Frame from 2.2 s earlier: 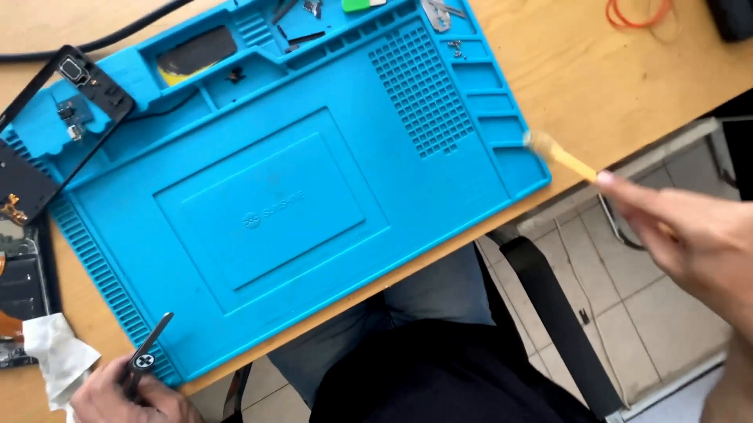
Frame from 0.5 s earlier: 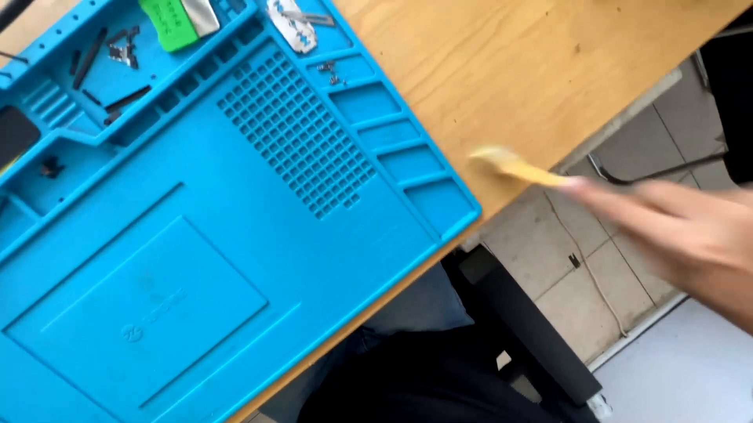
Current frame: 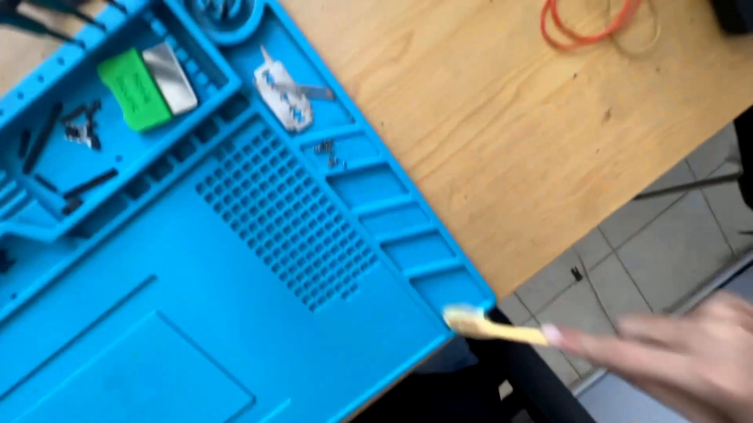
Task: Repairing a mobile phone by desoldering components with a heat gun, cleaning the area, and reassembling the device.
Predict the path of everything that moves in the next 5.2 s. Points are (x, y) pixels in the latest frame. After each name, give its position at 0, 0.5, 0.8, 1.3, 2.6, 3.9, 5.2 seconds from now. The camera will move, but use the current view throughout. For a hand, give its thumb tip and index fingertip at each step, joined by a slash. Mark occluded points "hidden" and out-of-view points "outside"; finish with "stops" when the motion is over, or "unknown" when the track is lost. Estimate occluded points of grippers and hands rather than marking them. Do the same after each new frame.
yellow toothbrush: (544, 336) (474, 286) outside outside (51, 348) outside (40, 200)
silver tweezers: hidden outside outside outside outside outside (152, 422)
right hand: (631, 340)/(573, 325) (521, 385)/(464, 332) outside outside outside outside (110, 304)/(19, 309)

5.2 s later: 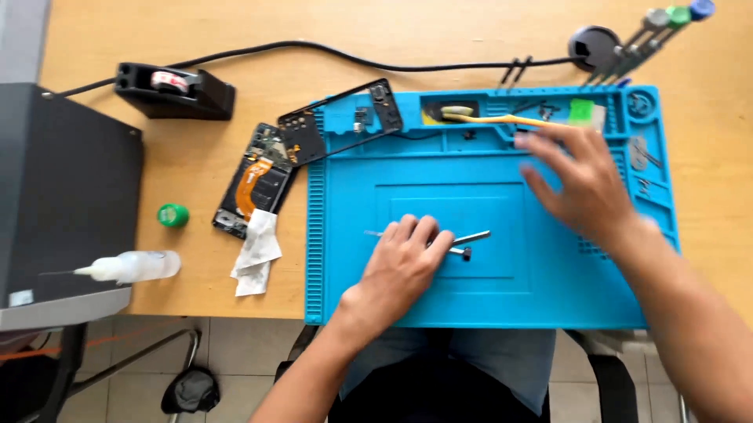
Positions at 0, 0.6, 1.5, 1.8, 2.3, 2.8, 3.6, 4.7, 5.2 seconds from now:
silver precision screwdriver: (424, 243) (417, 179) stops
silver tweezers: (442, 244) (422, 234) (429, 212) (374, 212) stops
black phone midframe: (340, 122) (338, 119) (441, 273) (454, 266) (446, 238) (446, 236) (524, 189) (529, 180) (534, 179)
small charging port circuit board: (361, 119) (361, 119) (361, 119) (361, 119) (362, 116) (215, 226) (348, 206) stops
opened phone with orange flex cable: (258, 182) (258, 182) (258, 182) (258, 182) (258, 182) (258, 182) (260, 168) (451, 257) (453, 251)
left hand: (432, 242)/(437, 245) (337, 163)/(333, 89) (426, 210)/(420, 208) (380, 210)/(372, 200) (365, 135)/(364, 99) (248, 223)/(212, 196) (285, 188)/(227, 131) (452, 292)/(455, 227) (446, 283)/(446, 214)
right hand: (520, 171)/(515, 145) (496, 236)/(493, 187) (478, 328)/(480, 250) (491, 303)/(499, 235) (492, 265)/(499, 206) (501, 251)/(506, 203) (545, 227)/(567, 173) (548, 219)/(573, 175) (548, 218)/(575, 174)

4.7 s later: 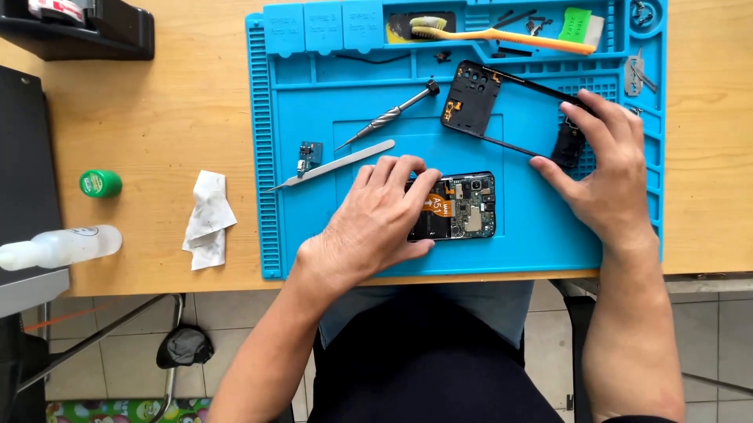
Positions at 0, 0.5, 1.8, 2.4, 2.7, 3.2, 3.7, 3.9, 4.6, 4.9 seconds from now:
small charging port circuit board: (309, 157) (309, 157) (309, 157) (324, 172) (337, 184) (336, 192) (365, 234) (371, 234) (373, 241) (383, 234)
opened phone with orange flex cable: (429, 207) (430, 202) (441, 224) (441, 221) (441, 221) (444, 221) (453, 223) stops
left hand: (431, 245)/(432, 175) (424, 238)/(421, 162) (433, 242)/(432, 180) (292, 164)/(297, 144) (328, 205)/(316, 175) (344, 209)/(335, 188) (374, 237)/(368, 216) (379, 235)/(373, 220) (378, 239)/(368, 226) (385, 228)/(380, 210)
right hand: (535, 158)/(566, 106) (535, 158)/(568, 105) (594, 186)/(637, 144) (520, 209)/(532, 183) (520, 208)/(530, 186) (459, 257)/(464, 200) (468, 257)/(479, 200) stops

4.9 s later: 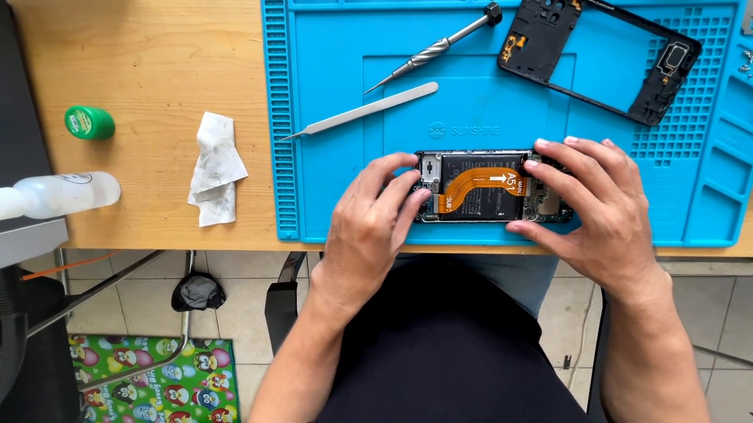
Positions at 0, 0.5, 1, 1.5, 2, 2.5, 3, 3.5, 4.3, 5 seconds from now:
small charging port circuit board: (420, 199) (421, 199) (426, 197) (425, 200) (426, 199) (421, 200) (469, 157) (494, 239) hidden hidden
opened phone with orange flex cable: (495, 187) (495, 186) (495, 185) (494, 188) (495, 186) (494, 187) (528, 172) (507, 262) (526, 324) (541, 361)
left hand: (422, 191)/(418, 169) (415, 199)/(423, 174) (400, 203)/(419, 188) (398, 203)/(410, 186) (408, 213)/(420, 200) (392, 202)/(402, 186) (430, 217)/(404, 152) (459, 259)/(473, 227) (480, 316)/(481, 296) (492, 372)/(507, 340)
right hand: (507, 226)/(531, 163) (448, 237)/(454, 193) (429, 232)/(427, 193) (439, 232)/(432, 198) (448, 238)/(439, 208) (467, 230)/(459, 138) (488, 217)/(517, 120) (500, 277)/(538, 222) (505, 331)/(538, 309) (565, 389)/(559, 349)

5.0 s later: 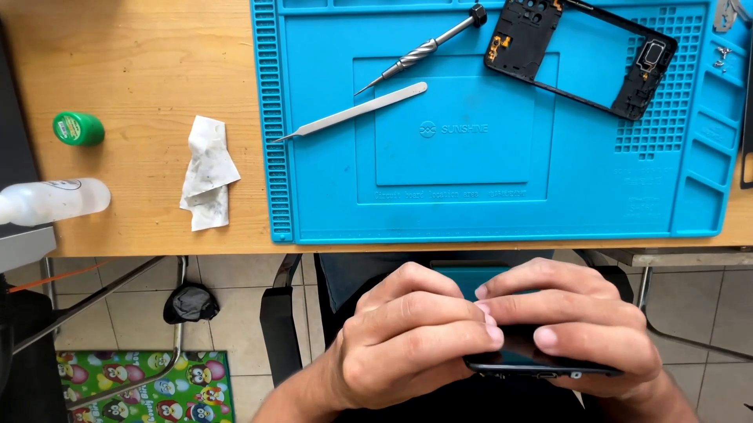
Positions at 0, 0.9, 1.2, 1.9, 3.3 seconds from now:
opened phone with orange flex cable: (529, 347) (528, 335) (531, 334) (532, 360) (532, 376)
left hand: (481, 357)/(495, 326) (479, 341)/(500, 326) (485, 345)/(505, 325) (491, 370)/(516, 349) (489, 389)/(517, 373)
right hand: (555, 374)/(547, 334) (516, 343)/(549, 333) (536, 344)/(534, 328) (564, 391)/(552, 362) (566, 398)/(553, 376)

